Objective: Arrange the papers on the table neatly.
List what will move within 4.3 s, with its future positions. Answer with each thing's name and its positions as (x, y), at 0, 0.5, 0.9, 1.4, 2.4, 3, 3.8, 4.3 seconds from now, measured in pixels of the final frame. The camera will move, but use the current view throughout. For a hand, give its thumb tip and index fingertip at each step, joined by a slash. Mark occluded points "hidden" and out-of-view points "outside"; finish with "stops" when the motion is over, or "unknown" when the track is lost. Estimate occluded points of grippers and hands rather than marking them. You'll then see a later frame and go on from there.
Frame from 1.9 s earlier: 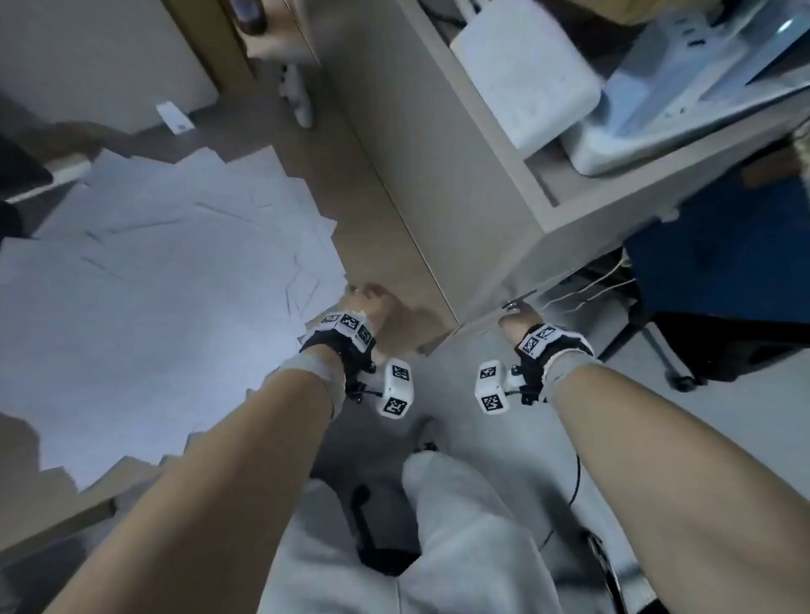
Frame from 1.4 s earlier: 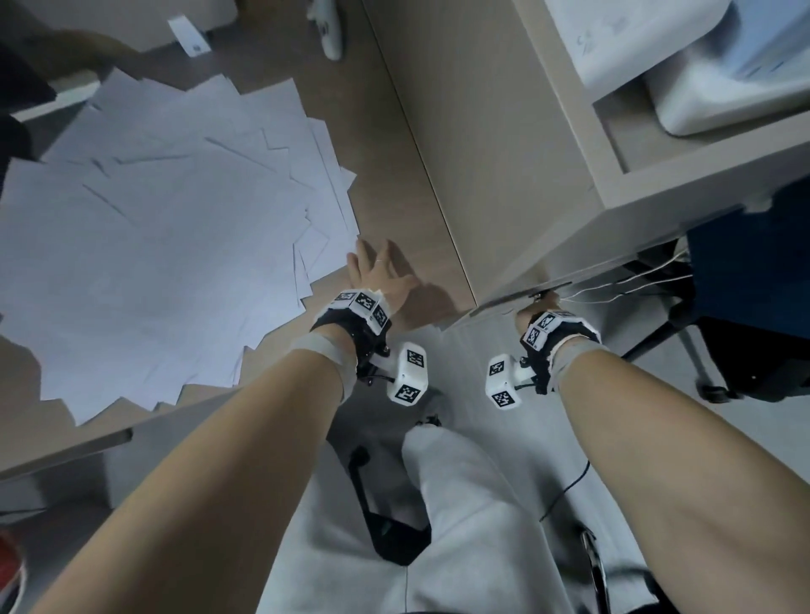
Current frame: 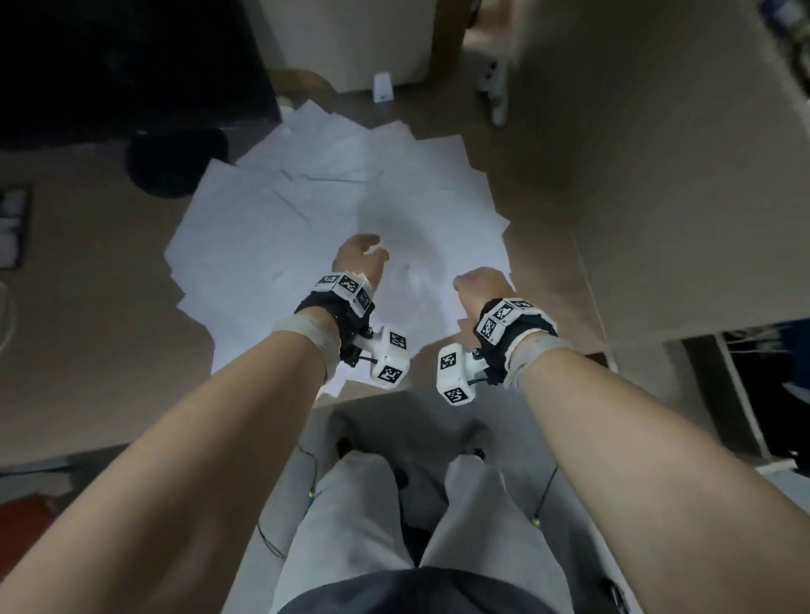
stack of white paper sheets: (361, 247) (351, 259) (354, 238) (286, 271) (345, 247) (325, 243) (306, 250) (310, 254)
left hand: (387, 257)/(383, 244) (309, 273)/(279, 258) (310, 250)/(295, 255) (267, 304)/(251, 319) (295, 272)/(264, 274) (272, 279)/(283, 280) (233, 268)/(232, 264) (266, 286)/(257, 288)
right hand: (459, 286)/(462, 295) (400, 270)/(437, 276) (391, 229)/(424, 225) (311, 250)/(325, 231) (414, 240)/(434, 227) (391, 244)/(388, 248) (375, 254)/(389, 248) (351, 265)/(371, 256)

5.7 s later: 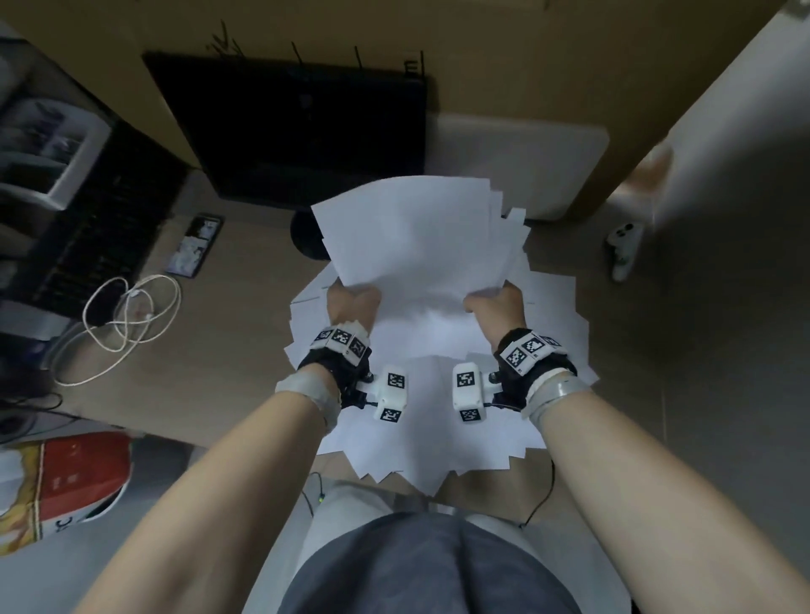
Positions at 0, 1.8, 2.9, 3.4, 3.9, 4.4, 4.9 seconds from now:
stack of white paper sheets: (421, 260) (422, 372) (449, 388) (417, 382) (340, 377) (388, 365) (484, 369)
left hand: (371, 304)/(360, 299) (385, 380)/(349, 381) (416, 374)/(404, 337) (381, 371)/(370, 359) (321, 393)/(304, 402) (358, 370)/(342, 377) (451, 378)/(414, 355)
right hand: (470, 307)/(474, 298) (445, 393)/(484, 377) (450, 417)/(480, 440) (449, 403)/(478, 390) (372, 383)/(407, 353) (427, 367)/(437, 361) (501, 392)/(542, 395)

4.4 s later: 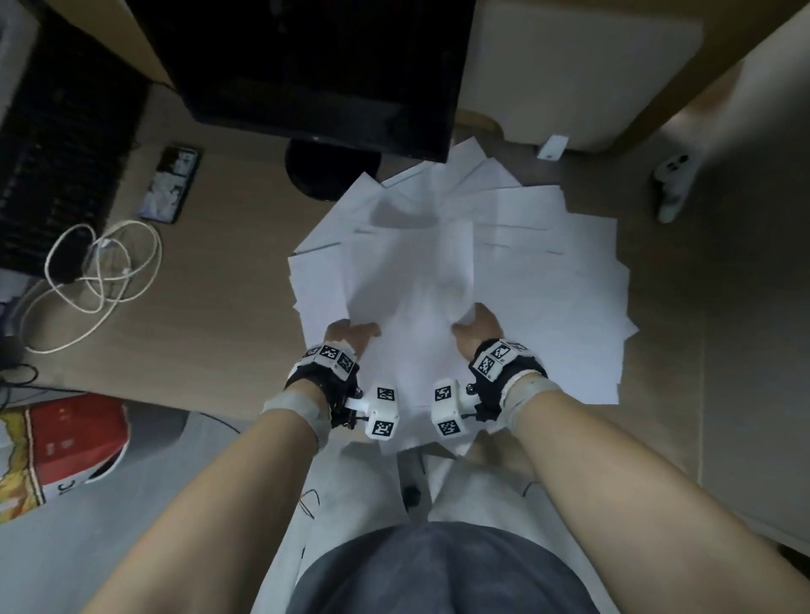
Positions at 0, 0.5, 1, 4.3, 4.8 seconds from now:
stack of white paper sheets: (411, 323) (516, 324) (488, 323) (409, 345) (407, 307)
left hand: (379, 330)/(359, 336) (483, 335)/(437, 310) (459, 332)/(417, 307) (377, 353)/(368, 361) (365, 323)/(342, 320)
right hand: (456, 325)/(464, 317) (536, 348)/(576, 349) (516, 342)/(551, 349) (442, 318)/(451, 307) (443, 304)/(473, 286)

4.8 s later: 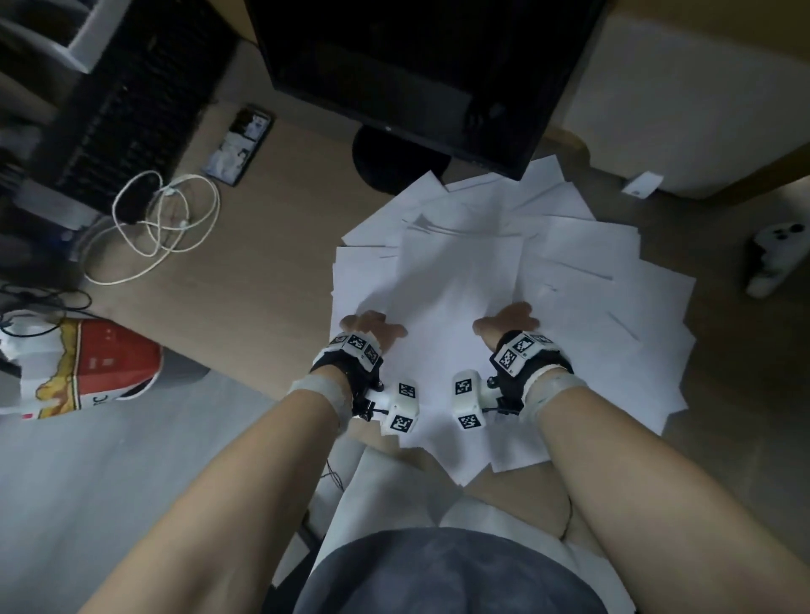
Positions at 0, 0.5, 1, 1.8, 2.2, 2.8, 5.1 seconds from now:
stack of white paper sheets: (445, 323) (428, 319) (415, 332) (470, 337) (454, 350) (454, 349) (473, 386)
left hand: (400, 329)/(378, 319) (388, 319)/(367, 306) (360, 319)/(343, 308) (390, 319)/(382, 301) (390, 331)/(382, 324) (386, 338)/(384, 332) (425, 352)/(420, 335)
right hand: (484, 330)/(521, 317) (475, 327)/(490, 316) (455, 334)/(483, 329) (536, 345)/(552, 339) (507, 391)/(526, 404) (506, 360)/(544, 374) (481, 427)/(499, 439)

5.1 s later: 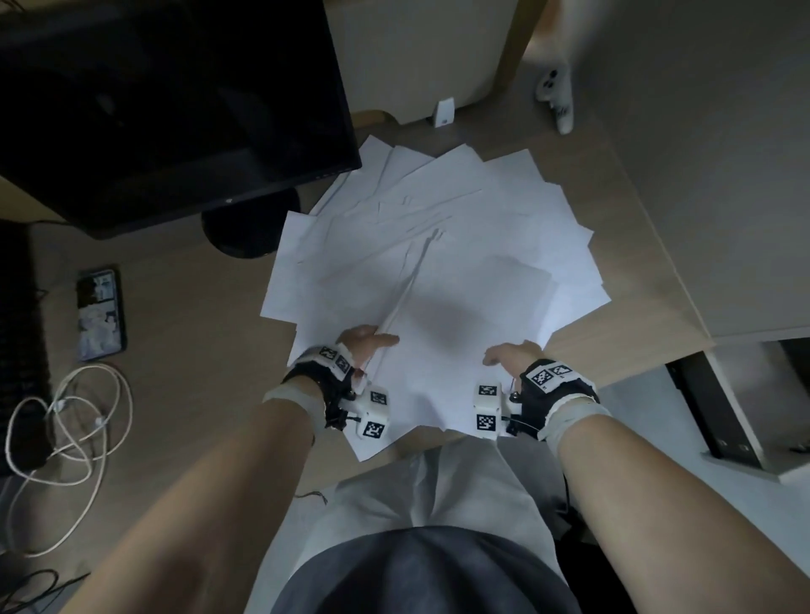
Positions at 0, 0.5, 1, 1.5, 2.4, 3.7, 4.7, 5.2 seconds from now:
stack of white paper sheets: (453, 335) (463, 314) (442, 308) (431, 307) (411, 312) (425, 319) (443, 326) (381, 385)
left hand: (399, 340)/(384, 334) (424, 327)/(398, 324) (391, 301)/(372, 293) (394, 285)/(382, 277) (371, 315)/(359, 314) (357, 285)/(352, 282) (420, 333)/(420, 336) (403, 415)/(414, 430)
right hand: (484, 359)/(503, 358) (512, 329)/(526, 318) (465, 319)/(484, 331) (443, 341)/(452, 345) (449, 317)/(456, 317) (480, 319)/(481, 318) (465, 318)/(469, 311) (392, 333)/(370, 329)

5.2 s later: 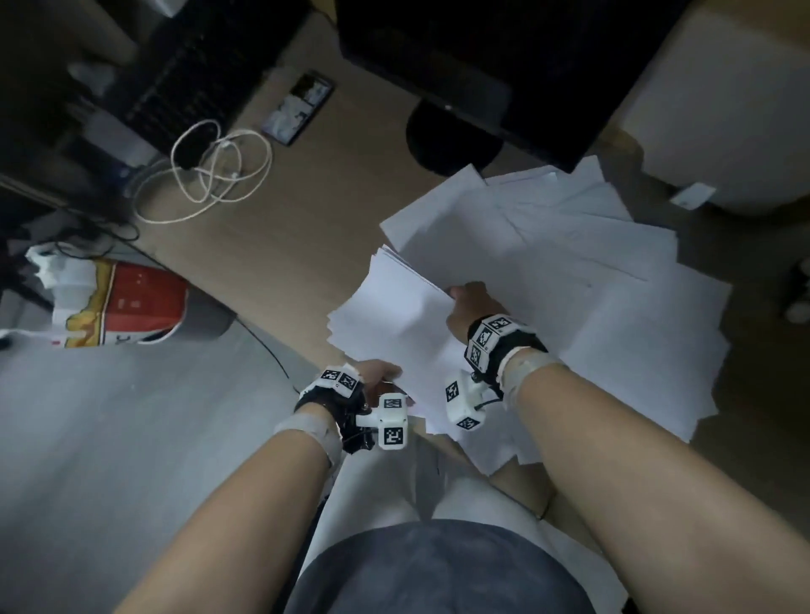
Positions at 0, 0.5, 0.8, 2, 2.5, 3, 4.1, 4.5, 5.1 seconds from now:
stack of white paper sheets: (411, 339) (408, 360) (447, 326) (469, 324) (500, 346) (485, 324) (492, 286) (475, 272) (414, 285)
left hand: (403, 375)/(399, 392) (374, 383)/(374, 389) (400, 294)/(399, 303) (433, 303)/(426, 300) (461, 337)/(436, 324) (448, 322)/(430, 314) (460, 292)/(447, 277) (431, 289)/(426, 281) (431, 345)/(429, 358)
right hand: (458, 315)/(447, 296) (451, 346)/(464, 332) (479, 332)/(499, 328) (501, 340)/(510, 335) (529, 366)/(577, 364) (511, 342)/(535, 337) (535, 311)/(552, 303) (525, 287)/(549, 284) (480, 264)/(470, 241)

